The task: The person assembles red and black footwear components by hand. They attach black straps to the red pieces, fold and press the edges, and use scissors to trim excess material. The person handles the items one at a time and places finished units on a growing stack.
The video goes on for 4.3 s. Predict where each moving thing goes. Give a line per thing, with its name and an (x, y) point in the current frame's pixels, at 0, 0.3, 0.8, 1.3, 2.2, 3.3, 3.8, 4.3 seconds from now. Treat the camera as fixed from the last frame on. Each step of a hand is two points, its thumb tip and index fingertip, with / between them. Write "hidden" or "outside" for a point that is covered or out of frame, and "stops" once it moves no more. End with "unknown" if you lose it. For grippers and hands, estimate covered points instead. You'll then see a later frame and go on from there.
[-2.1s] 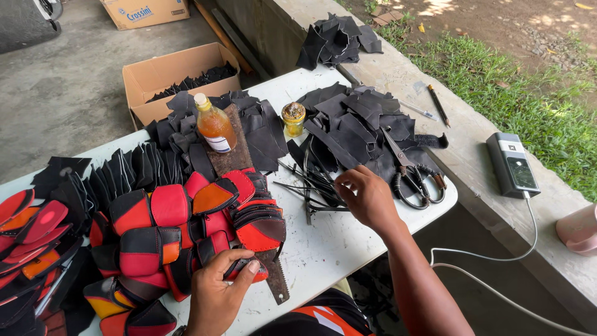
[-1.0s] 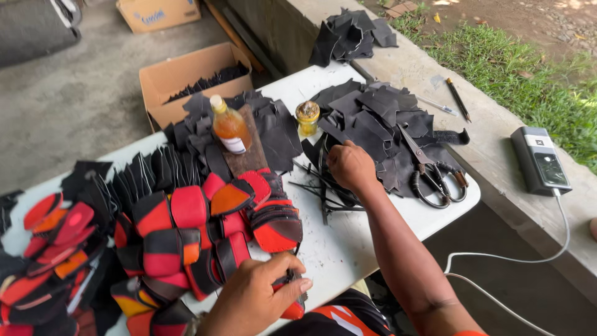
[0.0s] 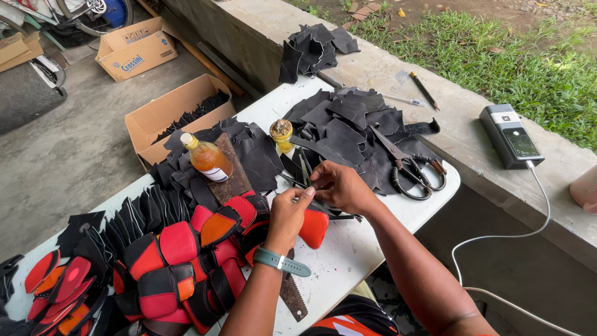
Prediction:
red and black footwear piece: (312, 227) (306, 238) (263, 267) (236, 231) (254, 238) (257, 244) (258, 251) (252, 247)
thin black strap: (306, 177) (305, 185) (287, 254) (310, 205) (291, 221) (293, 219) (290, 223) (283, 233)
left hand: (311, 190)/(312, 201) (307, 205)/(308, 208) (252, 227)/(258, 227) (213, 234)/(217, 217) (237, 246)/(249, 236) (258, 255)/(249, 246) (262, 252)/(245, 250) (257, 259)/(245, 249)
right hand: (314, 194)/(316, 181) (324, 188)/(320, 180) (289, 240)/(276, 225) (319, 234)/(316, 233) (277, 239)/(284, 218) (275, 232)/(274, 229) (273, 240)/(272, 233) (287, 234)/(290, 228)

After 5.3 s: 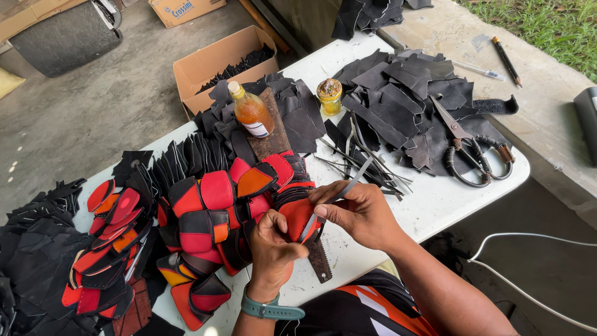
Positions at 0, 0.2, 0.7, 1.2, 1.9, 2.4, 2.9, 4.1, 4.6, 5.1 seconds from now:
red and black footwear piece: (298, 219) (297, 220) (296, 222) (286, 224) (292, 265) (284, 294) (281, 294) (319, 251) (345, 230) (346, 222)
thin black strap: (336, 194) (334, 199) (330, 195) (330, 205) (318, 260) (302, 290) (293, 297) (337, 250) (352, 217) (351, 221)
large scissors with wrapped handles: (462, 138) (462, 138) (462, 138) (462, 138) (462, 138) (462, 138) (462, 138) (462, 138) (462, 138) (486, 134)
left hand: (303, 245)/(283, 227) (301, 238)/(283, 228) (304, 241)/(287, 216) (300, 235)/(287, 211) (283, 303)/(271, 264) (263, 333)/(253, 295) (260, 332)/(250, 295) (324, 285)/(327, 225) (348, 244)/(345, 211) (345, 239)/(346, 211)
right hand: (320, 212)/(318, 207) (317, 214)/(316, 209) (318, 209)/(316, 204) (305, 223)/(306, 216) (334, 247)/(339, 237) (313, 276)/(321, 269) (302, 275)/(306, 270) (341, 267)/(323, 217) (356, 212)/(347, 194) (479, 165)/(493, 145)

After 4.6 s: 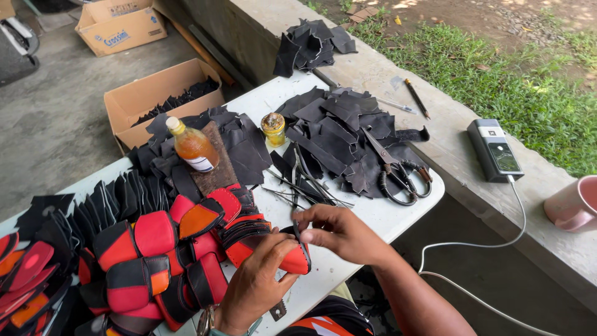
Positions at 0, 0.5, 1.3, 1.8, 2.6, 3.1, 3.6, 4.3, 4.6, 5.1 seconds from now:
red and black footwear piece: (295, 257) (296, 248) (316, 255) (321, 235) (295, 254) (269, 260) (268, 271) (279, 272) (281, 269) (315, 281)
thin black strap: (301, 243) (301, 246) (327, 236) (342, 232) (311, 244) (281, 264) (281, 261) (291, 264) (296, 262) (328, 275)
large scissors with wrapped handles: (390, 165) (407, 157) (373, 202) (377, 240) (357, 210) (368, 242) (346, 257) (349, 258) (353, 259) (395, 165)
left hand: (299, 270)/(294, 238) (296, 265)/(295, 236) (322, 275)/(317, 235) (306, 258)/(302, 235) (311, 277)/(300, 246) (272, 283)/(267, 249) (269, 293)/(270, 265) (280, 292)/(282, 260) (284, 289)/(285, 261) (324, 289)/(330, 268)
right hand: (305, 236)/(295, 220) (407, 183)/(417, 165) (333, 243)/(345, 225) (350, 249)/(374, 236) (323, 239)/(339, 235) (359, 248)/(375, 238) (361, 261)/(357, 237) (359, 265)/(356, 244) (362, 266)/(366, 252) (388, 189)/(402, 179)

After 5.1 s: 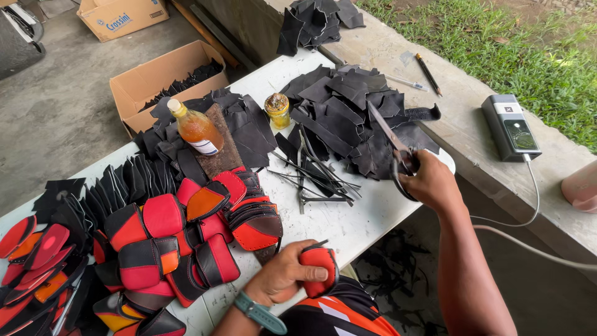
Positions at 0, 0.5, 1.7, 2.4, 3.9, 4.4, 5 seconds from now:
red and black footwear piece: (319, 268) (317, 285) (275, 257) (272, 232) (275, 234) (270, 230) (264, 234)
thin black strap: (331, 261) (333, 281) hidden (279, 228) (289, 235) hidden hidden
large scissors with wrapped handles: (401, 152) (390, 144) (392, 153) stops
left hand: (328, 275)/(334, 255) (320, 300)/(336, 262) (271, 256)/(268, 226) (269, 237)/(261, 224) (275, 237)/(266, 201) (279, 226)/(268, 198) (274, 235)/(266, 210)
right hand: (395, 177)/(410, 166) (386, 169)/(392, 150) (362, 262)/(358, 252) (283, 244)/(268, 217) (297, 211)/(268, 217) (282, 216)/(268, 211) (282, 225)/(260, 216)

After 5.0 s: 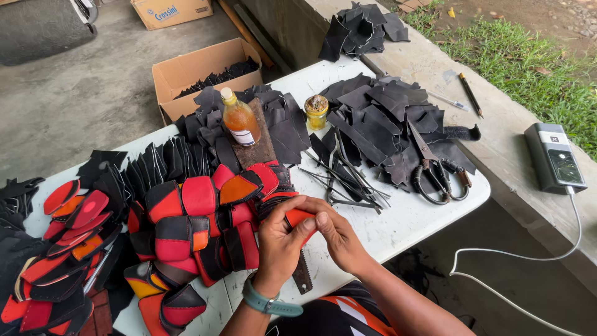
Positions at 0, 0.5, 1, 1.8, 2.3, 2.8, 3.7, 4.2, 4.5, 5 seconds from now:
red and black footwear piece: (299, 222) (302, 221) (297, 233) (295, 229) (284, 207) (288, 234) (298, 230) (301, 229) (299, 226) (297, 221)
thin black strap: hidden (307, 223) (307, 234) hidden hidden (304, 240) (317, 234) (322, 233) hidden hidden
left hand: (309, 224)/(302, 200) (284, 220)/(283, 193) (294, 238)/(279, 222) (302, 233)/(288, 216) (292, 228)/(282, 207) (291, 257)/(281, 213) (312, 254)/(293, 203) (317, 251)/(292, 198) (315, 249)/(292, 199) (313, 246)/(292, 201)
right hand: (322, 214)/(297, 205) (324, 209)/(302, 202) (321, 218)/(292, 214) (316, 218)/(290, 213) (305, 214)/(295, 198) (322, 212)/(297, 211) (327, 212)/(297, 206) (330, 207)/(300, 201) (323, 216)/(300, 197) (319, 218)/(301, 190)

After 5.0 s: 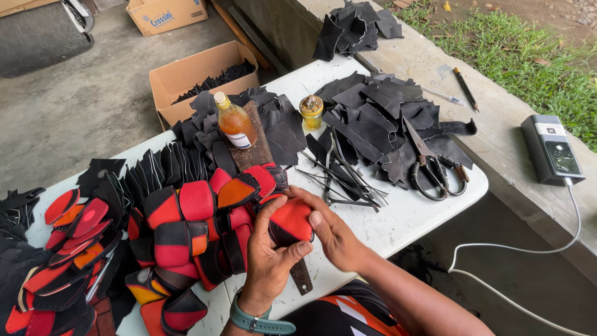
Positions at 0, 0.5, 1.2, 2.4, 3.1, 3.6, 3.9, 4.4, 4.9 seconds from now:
red and black footwear piece: (291, 221) (290, 222) (291, 219) (291, 221) (294, 219) (307, 204) (284, 212) (289, 220) (298, 219)
thin black strap: hidden hidden hidden hidden hidden (295, 205) (297, 211) (291, 216) (285, 220)
left hand: (307, 246)/(286, 201) (305, 243)/(285, 199) (306, 234)/(280, 193) (295, 218)/(277, 187) (294, 225)/(287, 196) (308, 228)/(276, 198) (301, 224)/(276, 197) (306, 245)/(290, 204) (283, 235)/(276, 207)
right hand: (313, 217)/(295, 190) (315, 218)/(292, 191) (319, 214)/(292, 197) (312, 198)/(285, 203) (312, 215)/(291, 193) (335, 210)/(315, 183) (316, 219)/(302, 200) (303, 242)/(303, 236) (328, 208)/(321, 177)

